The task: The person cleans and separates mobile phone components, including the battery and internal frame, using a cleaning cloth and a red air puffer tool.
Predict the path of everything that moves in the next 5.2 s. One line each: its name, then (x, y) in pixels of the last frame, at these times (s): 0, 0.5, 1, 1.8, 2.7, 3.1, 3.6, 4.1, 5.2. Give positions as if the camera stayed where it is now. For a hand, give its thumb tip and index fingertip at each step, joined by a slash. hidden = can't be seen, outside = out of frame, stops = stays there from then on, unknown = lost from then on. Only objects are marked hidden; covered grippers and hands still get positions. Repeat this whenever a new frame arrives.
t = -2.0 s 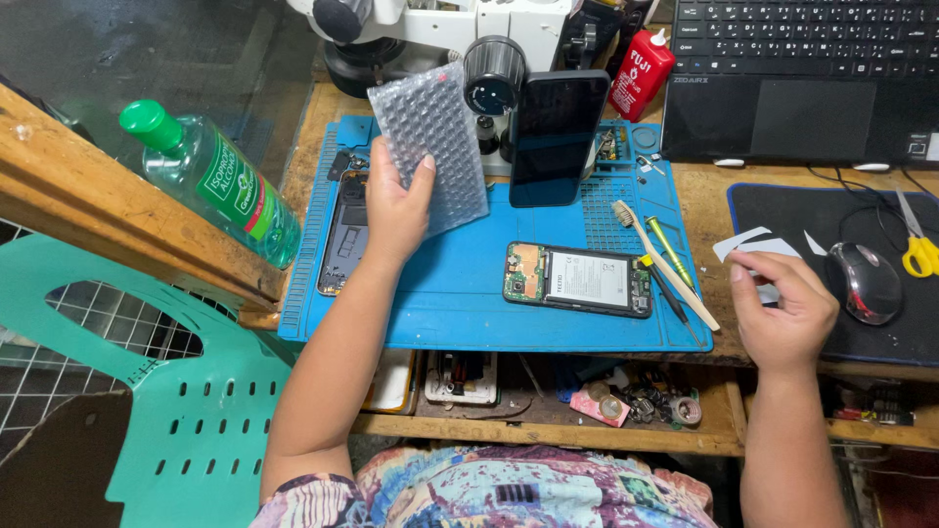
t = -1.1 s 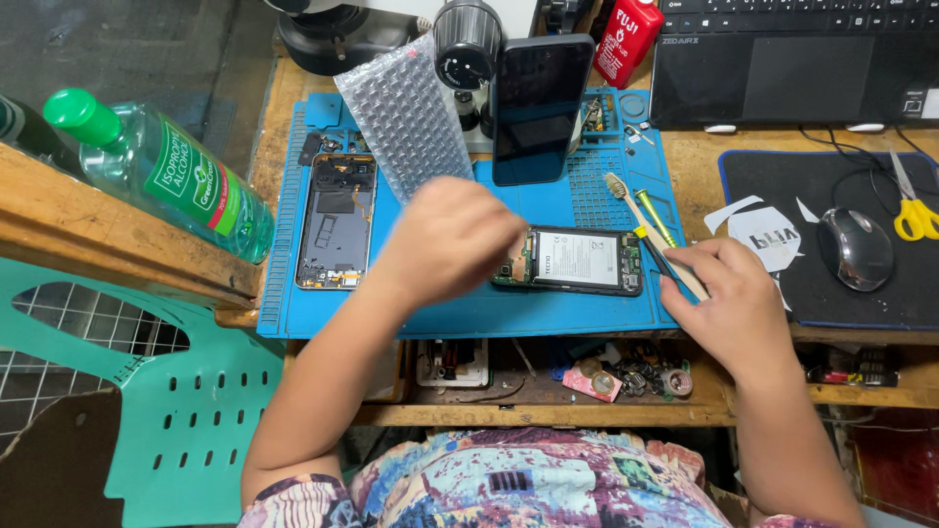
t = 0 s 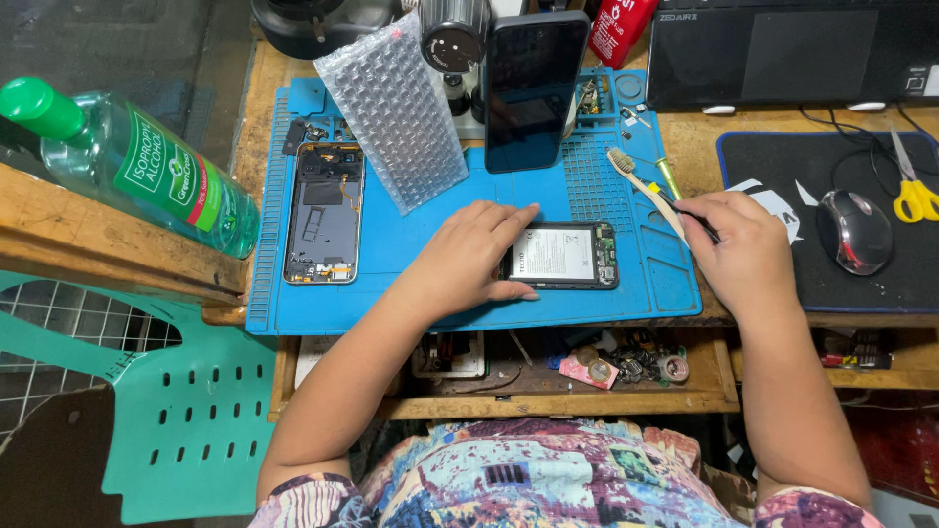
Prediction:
white plastic pry card: (778, 214) (778, 214) (770, 226) (724, 217) (635, 244) (614, 250) (614, 226) (599, 220) (583, 220)
left hand: (530, 301)/(531, 207) (517, 301)/(515, 212) (514, 302)/(515, 217) (515, 301)/(525, 214) (516, 303)/(533, 224) stops
right hand: (679, 219)/(681, 202) (783, 189)/(789, 179) (747, 247)/(805, 196) (719, 220)/(735, 200) (642, 242)/(632, 230) (627, 253)/(617, 234) (619, 235)/(608, 215) (607, 231)/(594, 212) (588, 229)/(578, 217)

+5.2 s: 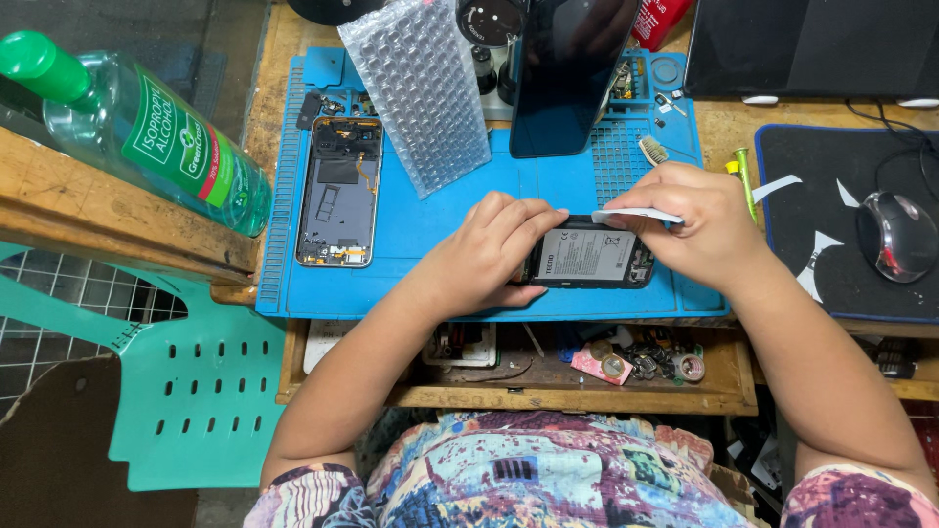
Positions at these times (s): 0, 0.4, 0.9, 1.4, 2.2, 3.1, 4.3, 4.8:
white plastic pry card: (637, 216) (631, 193) (603, 180) stops
red Fuji lighter fluid can: (659, 21) (659, 21) outside (716, 52) (676, 154) (667, 158) (721, 81) outside
left hand: (536, 292)/(561, 212) (537, 294)/(554, 208) (534, 291)/(548, 206) (536, 289)/(539, 199) (536, 291)/(542, 195) stops
right hand: (619, 221)/(611, 208) (633, 229)/(618, 133) (656, 13)/outside (719, 77)/(747, 37) (649, 200)/(621, 198) (640, 207)/(619, 211) (714, 108)/(744, 77) outside

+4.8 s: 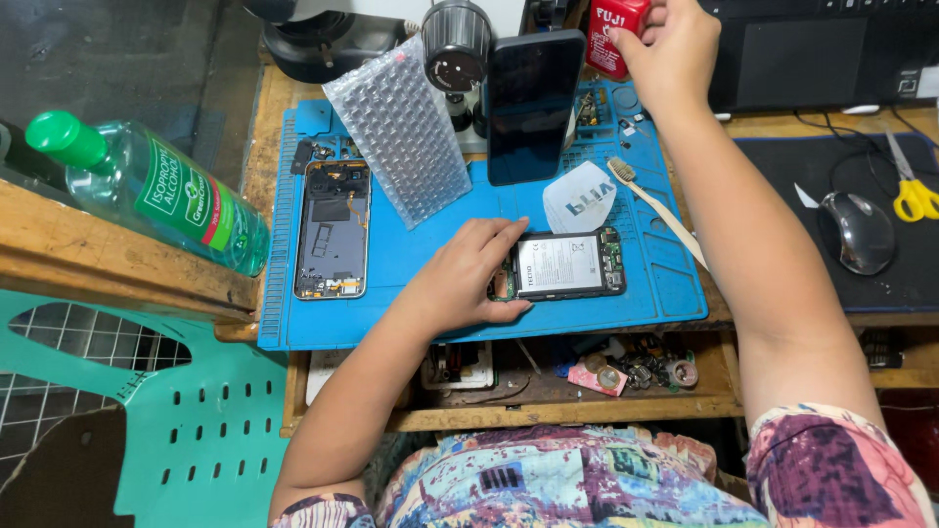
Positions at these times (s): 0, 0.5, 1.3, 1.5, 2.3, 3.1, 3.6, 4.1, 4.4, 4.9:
opened phone with exposed battery: (552, 265) (553, 267) (556, 265) (554, 266) (529, 265) (556, 265) stops
red Fuji lighter fluid can: (615, 35) (650, 55) (681, 248) (663, 248) (582, 255) (676, 243) (664, 211) (649, 129) (624, 27) (617, 34)
right hand: (618, 34)/(643, 4) (668, 53)/(698, 21) (667, 286)/(643, 284) (654, 290)/(625, 286) (584, 292)/(555, 297) (657, 284)/(633, 281) (645, 254)/(625, 250) (657, 142)/(671, 106) (624, 30)/outside (612, 38)/(636, 13)

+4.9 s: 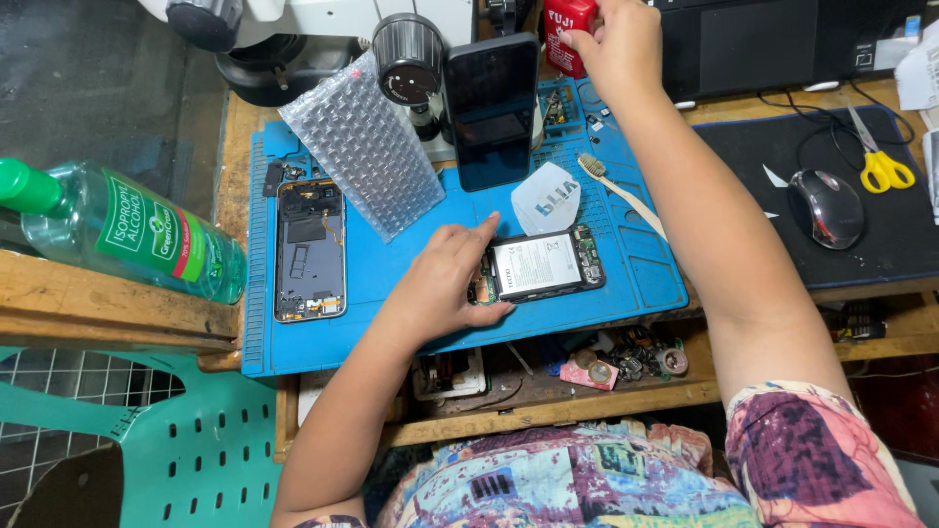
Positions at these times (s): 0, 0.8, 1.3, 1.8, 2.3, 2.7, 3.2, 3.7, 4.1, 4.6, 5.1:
right hand: (566, 36)/(587, 10) (790, 206)/(812, 180) (788, 212)/(800, 192) stops

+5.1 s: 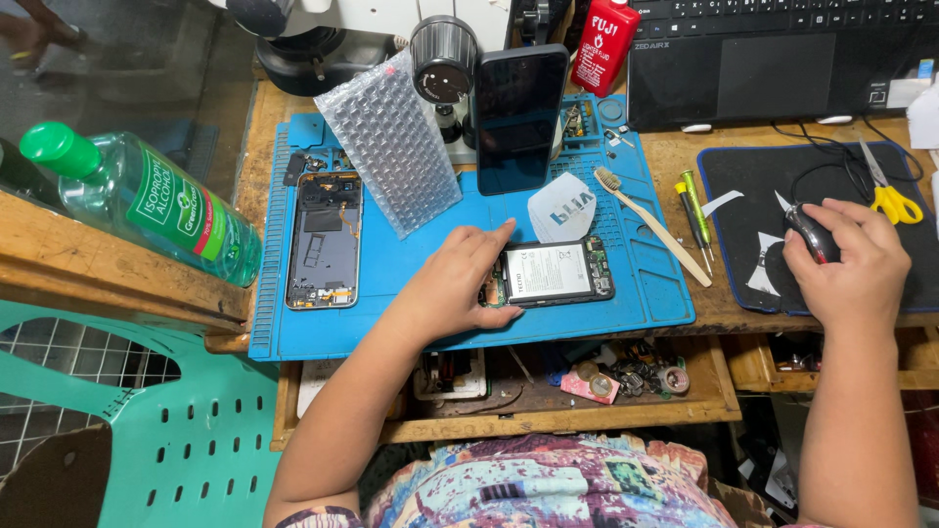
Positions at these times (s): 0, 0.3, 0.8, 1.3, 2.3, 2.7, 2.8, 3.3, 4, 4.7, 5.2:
white plastic pry card: (562, 208) (562, 208) (562, 208) (562, 208) (585, 228) (581, 230) (580, 229) (578, 231) (581, 225) (585, 223) (593, 221)
left hand: (515, 315)/(512, 220) (514, 315)/(511, 221) (515, 314)/(512, 221) (514, 316)/(513, 221) (515, 314)/(533, 222) (517, 311)/(530, 218) (518, 311)/(531, 218) (518, 309)/(537, 220) stops
right hand: (797, 237)/(810, 216) (797, 237)/(809, 218) (795, 235)/(824, 209) (667, 248)/(671, 225) (585, 237)/(572, 226) (590, 235)/(574, 229) (592, 232)/(574, 228) (603, 231)/(572, 227) (588, 232)/(588, 220) (587, 238)/(596, 219) (599, 222)/(597, 206)

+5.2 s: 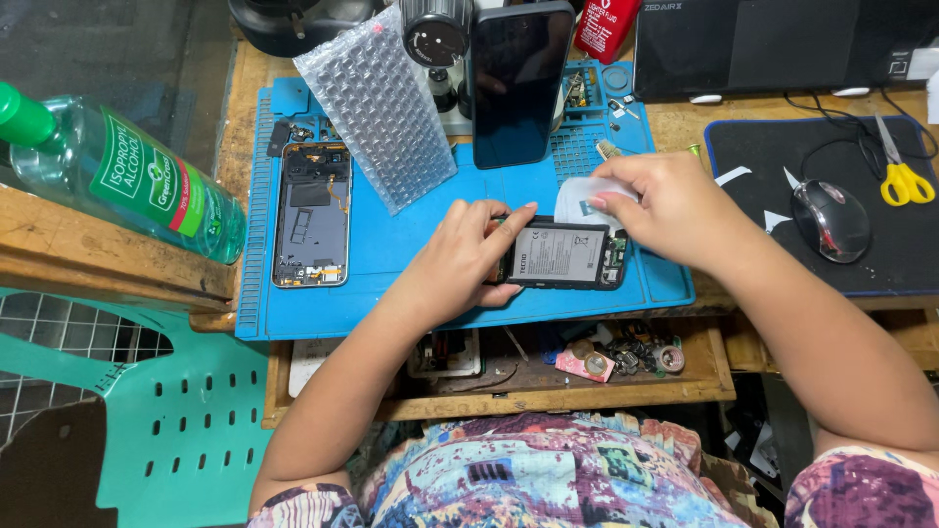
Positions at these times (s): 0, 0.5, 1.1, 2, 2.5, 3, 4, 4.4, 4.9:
opened phone with exposed battery: (555, 254) (547, 254) (545, 252) (535, 253) stops
white plastic pry card: (590, 201) (601, 217) (599, 224) (601, 230) (591, 212) stops
red Fuji lighter fluid can: (605, 26) (605, 26) (605, 26) (605, 26) (605, 26) (605, 26) (605, 26) (608, 5) (679, 167)
left hand: (514, 290)/(530, 205) (514, 292)/(522, 204) (515, 292)/(518, 205) (564, 292)/(551, 216) (567, 283)/(535, 202) (521, 308)/(497, 205) (509, 300)/(494, 207) (510, 297)/(489, 199) (511, 295)/(492, 198)
right hand: (596, 203)/(595, 186) (600, 223)/(597, 199) (597, 237)/(598, 190) (595, 242)/(598, 194) (675, 186)/(688, 137) outside (625, 37)/outside (607, 2)/outside (667, 203)/(654, 182)

